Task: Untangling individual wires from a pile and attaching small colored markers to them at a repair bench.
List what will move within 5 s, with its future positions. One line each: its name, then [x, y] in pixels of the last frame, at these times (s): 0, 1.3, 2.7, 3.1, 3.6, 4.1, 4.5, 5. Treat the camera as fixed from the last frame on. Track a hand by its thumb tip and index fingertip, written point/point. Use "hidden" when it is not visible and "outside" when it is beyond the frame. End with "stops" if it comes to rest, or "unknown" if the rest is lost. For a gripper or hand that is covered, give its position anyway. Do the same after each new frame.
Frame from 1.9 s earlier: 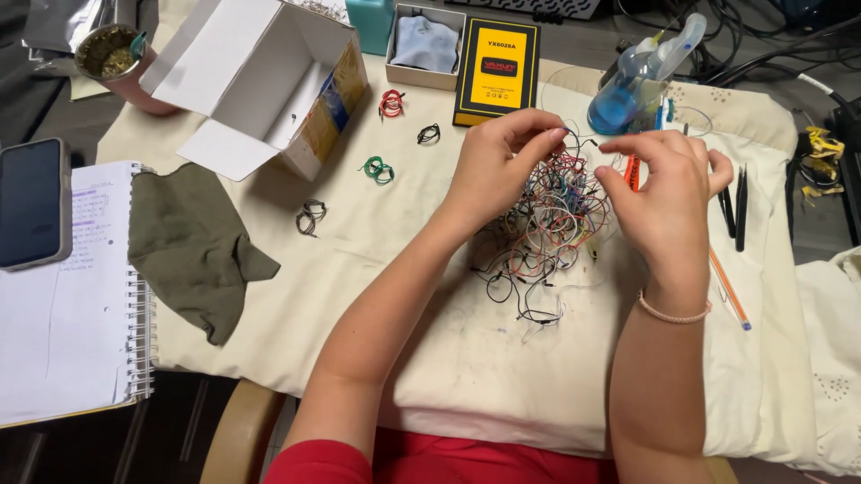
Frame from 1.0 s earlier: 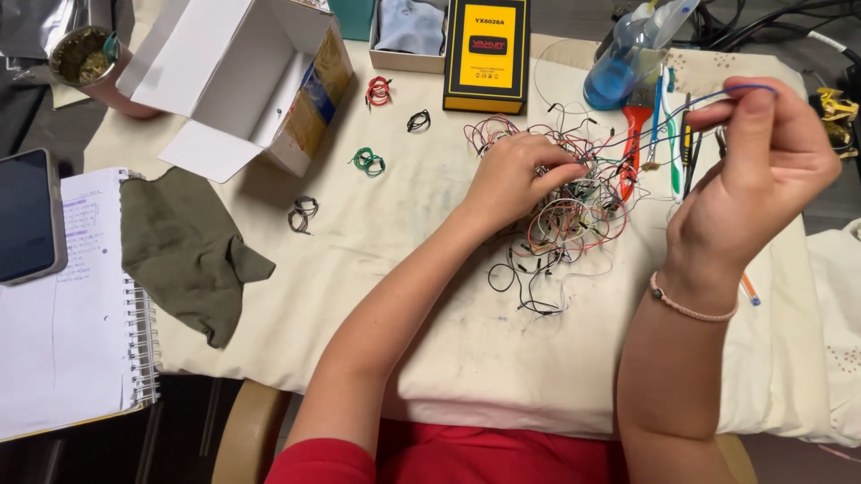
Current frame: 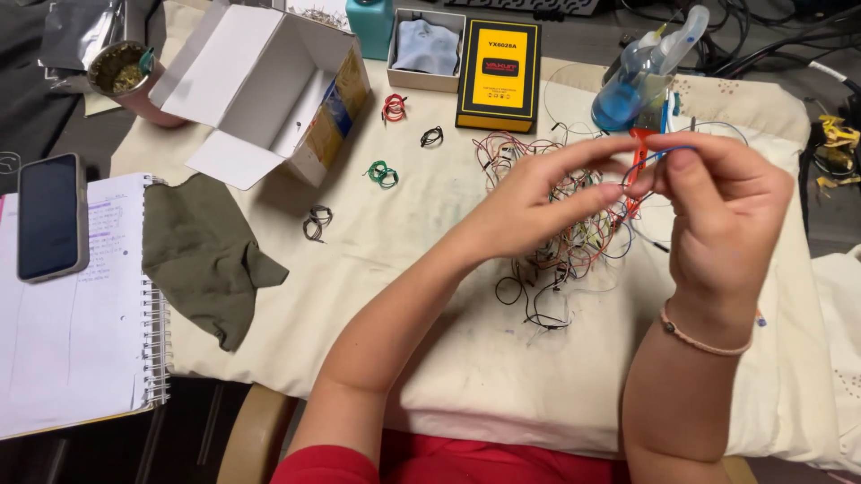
blue jumper wire: [648, 159] [578, 186] [592, 184] [557, 125] [581, 188] [576, 157] [581, 153] [575, 168]
left hand: [609, 186]/[630, 143] [576, 149]/[590, 125] [581, 198]/[601, 195] [561, 140]/[571, 123] [578, 203]/[589, 204] [578, 167]/[583, 161] [577, 162]/[577, 135] [566, 156]/[575, 148]
right hand: [680, 144]/[661, 139] [592, 254]/[578, 237] [604, 155]/[598, 159] [570, 170]/[559, 165] [586, 173]/[577, 174] [588, 152]/[585, 150] [594, 145]/[593, 144] [593, 158]/[583, 133]

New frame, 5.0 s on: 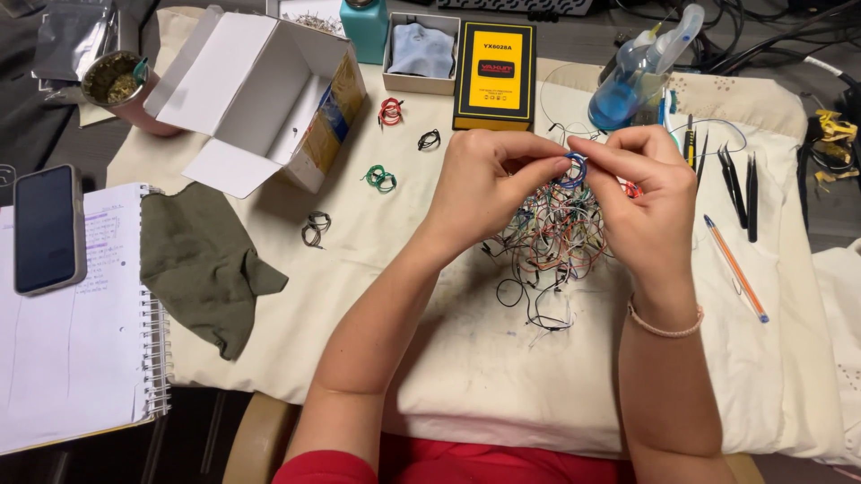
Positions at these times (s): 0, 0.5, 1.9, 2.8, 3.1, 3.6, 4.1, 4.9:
blue jumper wire: [572, 171] [574, 165] [574, 147] [584, 153] [578, 149] [573, 135] [557, 132] [589, 134]
left hand: [562, 160]/[571, 152] [567, 157]/[571, 147] [560, 145]/[565, 134] [571, 150]/[573, 140] [564, 144]/[567, 139] [558, 138]/[558, 138] [546, 124]/[551, 117] [570, 139]/[572, 127]
right hand: [589, 161]/[579, 136] [586, 161]/[589, 140] [574, 147]/[581, 141] [598, 148]/[617, 134] [576, 167]/[610, 125] [598, 141]/[601, 135] [574, 149]/[576, 143] [601, 140]/[600, 126]

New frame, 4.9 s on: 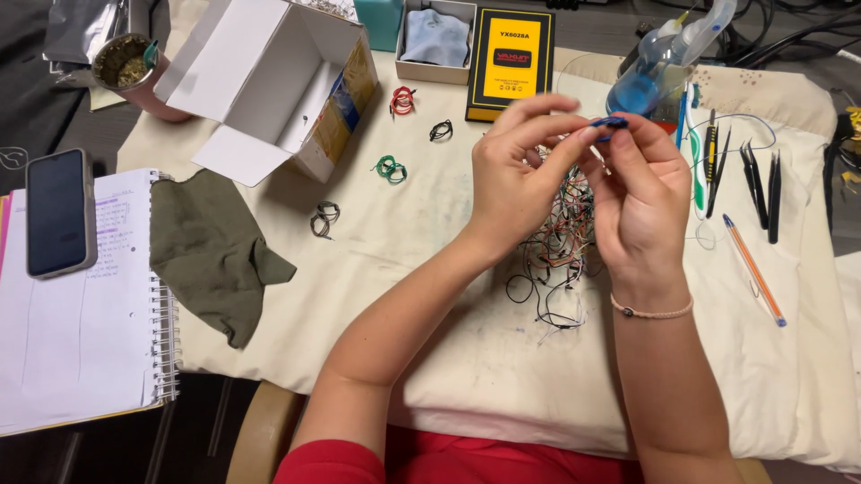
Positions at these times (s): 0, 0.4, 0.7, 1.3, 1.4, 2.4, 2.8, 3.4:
blue jumper wire: [608, 126] [603, 132] [605, 138] [580, 114] [567, 111] [459, 187] [454, 185] hidden
left hand: [589, 131]/[592, 119] [583, 128]/[586, 120] [585, 133]/[592, 119] [565, 115]/[565, 108] [553, 110]/[552, 101] [451, 185]/[445, 172] [454, 178]/[451, 171] [456, 194]/[461, 189]
right hand: [620, 132]/[620, 118] [619, 140]/[606, 146] [619, 145]/[612, 155] [626, 149]/[621, 104] [633, 149]/[630, 102] [674, 141]/[665, 104] [693, 136]/[683, 100] [694, 134]/[694, 100]

